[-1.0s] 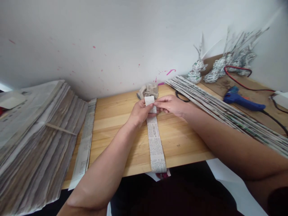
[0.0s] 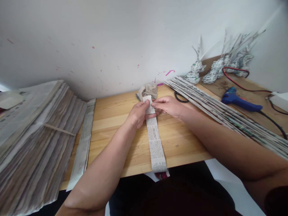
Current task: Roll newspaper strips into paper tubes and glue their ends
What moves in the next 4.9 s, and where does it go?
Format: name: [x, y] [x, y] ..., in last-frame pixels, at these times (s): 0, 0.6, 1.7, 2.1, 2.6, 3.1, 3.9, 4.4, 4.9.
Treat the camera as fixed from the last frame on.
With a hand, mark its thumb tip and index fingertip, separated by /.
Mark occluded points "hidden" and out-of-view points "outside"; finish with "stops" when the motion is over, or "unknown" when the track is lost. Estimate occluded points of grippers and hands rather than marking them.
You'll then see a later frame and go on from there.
left hand: [150, 101]/[155, 100] [149, 99]/[154, 98] [149, 99]/[154, 98] [146, 97]/[152, 97] [145, 96]/[151, 96] [147, 100]/[151, 100] [149, 99]/[153, 99] [151, 100]/[156, 103] [152, 101]/[156, 104]
right hand: [150, 105]/[152, 108] [149, 107]/[153, 110] [148, 108]/[152, 110] [148, 109]/[152, 111] [150, 110]/[151, 112] [151, 105]/[152, 108] [152, 99]/[155, 105] [153, 101]/[152, 103] [154, 97]/[155, 102]

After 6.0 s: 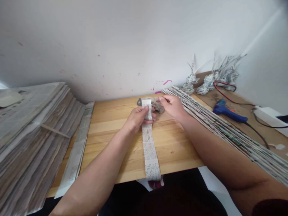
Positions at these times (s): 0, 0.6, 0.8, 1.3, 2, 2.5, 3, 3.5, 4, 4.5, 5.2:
left hand: [149, 106]/[154, 110] [152, 107]/[156, 112] [153, 107]/[156, 112] [151, 108]/[155, 111] [152, 109]/[156, 112] [158, 112]/[157, 113] [154, 109]/[156, 112] [153, 109]/[157, 112] [154, 110]/[157, 112] [155, 112]/[158, 112] [159, 112]/[158, 113]
right hand: [158, 98]/[156, 102] [151, 106]/[151, 110] [151, 106]/[152, 110] [151, 105]/[154, 109] [150, 106]/[154, 108] [150, 106]/[153, 108] [152, 105]/[153, 108] [152, 105]/[155, 108] stops

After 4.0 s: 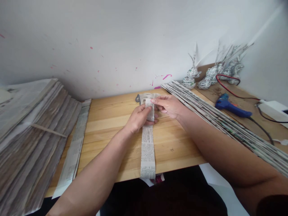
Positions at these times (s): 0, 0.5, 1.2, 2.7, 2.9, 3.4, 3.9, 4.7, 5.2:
left hand: [153, 106]/[156, 108] [154, 108]/[157, 108] [158, 109]/[158, 110] [150, 103]/[150, 100] [150, 103]/[151, 100] [150, 103]/[151, 100] [157, 110]/[151, 101] [154, 109]/[152, 108] [154, 108]/[153, 107]
right hand: [150, 100]/[154, 103] [149, 100]/[156, 103] [149, 101]/[156, 104] [150, 103]/[150, 107] [149, 102]/[151, 107] [148, 102]/[151, 106] [147, 103]/[154, 107] [156, 101]/[157, 103] [151, 103]/[149, 106]

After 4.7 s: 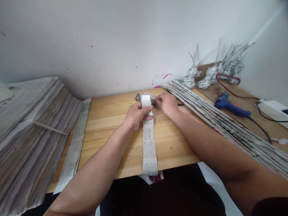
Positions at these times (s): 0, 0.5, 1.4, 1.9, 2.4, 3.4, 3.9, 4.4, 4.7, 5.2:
left hand: [154, 107]/[152, 107] [154, 107]/[153, 105] [156, 112]/[156, 107] [154, 106]/[154, 108] [154, 107]/[155, 109] [156, 107]/[155, 108] [156, 110]/[156, 110] [156, 108]/[155, 110] [156, 109]/[155, 110] [157, 108]/[157, 110]
right hand: [156, 100]/[157, 101] [151, 101]/[149, 105] [148, 102]/[152, 104] [149, 101]/[151, 105] [149, 101]/[151, 104] [147, 102]/[151, 104] [149, 97]/[153, 104] [149, 102]/[151, 105] stops

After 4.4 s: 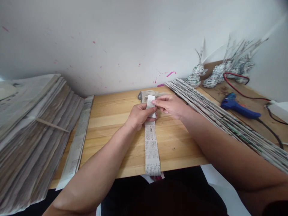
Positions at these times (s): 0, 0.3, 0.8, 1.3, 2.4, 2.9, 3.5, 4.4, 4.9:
left hand: [158, 108]/[158, 109] [159, 108]/[158, 109] [160, 108]/[160, 110] [161, 109]/[160, 111] [162, 109]/[161, 112] [161, 110]/[158, 111] [160, 110]/[160, 111] [158, 107]/[159, 109] [163, 119]/[161, 115]

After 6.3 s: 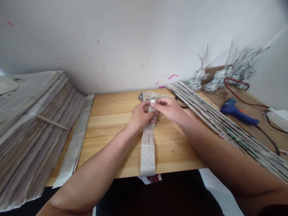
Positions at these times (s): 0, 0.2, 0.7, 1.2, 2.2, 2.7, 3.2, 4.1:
left hand: [161, 113]/[156, 105] [161, 114]/[156, 107] [160, 112]/[156, 107] [158, 110]/[151, 100] [161, 112]/[158, 108] [160, 111]/[157, 114] unknown
right hand: [151, 104]/[154, 108] [152, 102]/[156, 110] [162, 100]/[162, 102] [152, 104]/[151, 108] [151, 103]/[153, 107] [153, 102]/[153, 105] [152, 102]/[155, 105] [153, 98]/[155, 104]

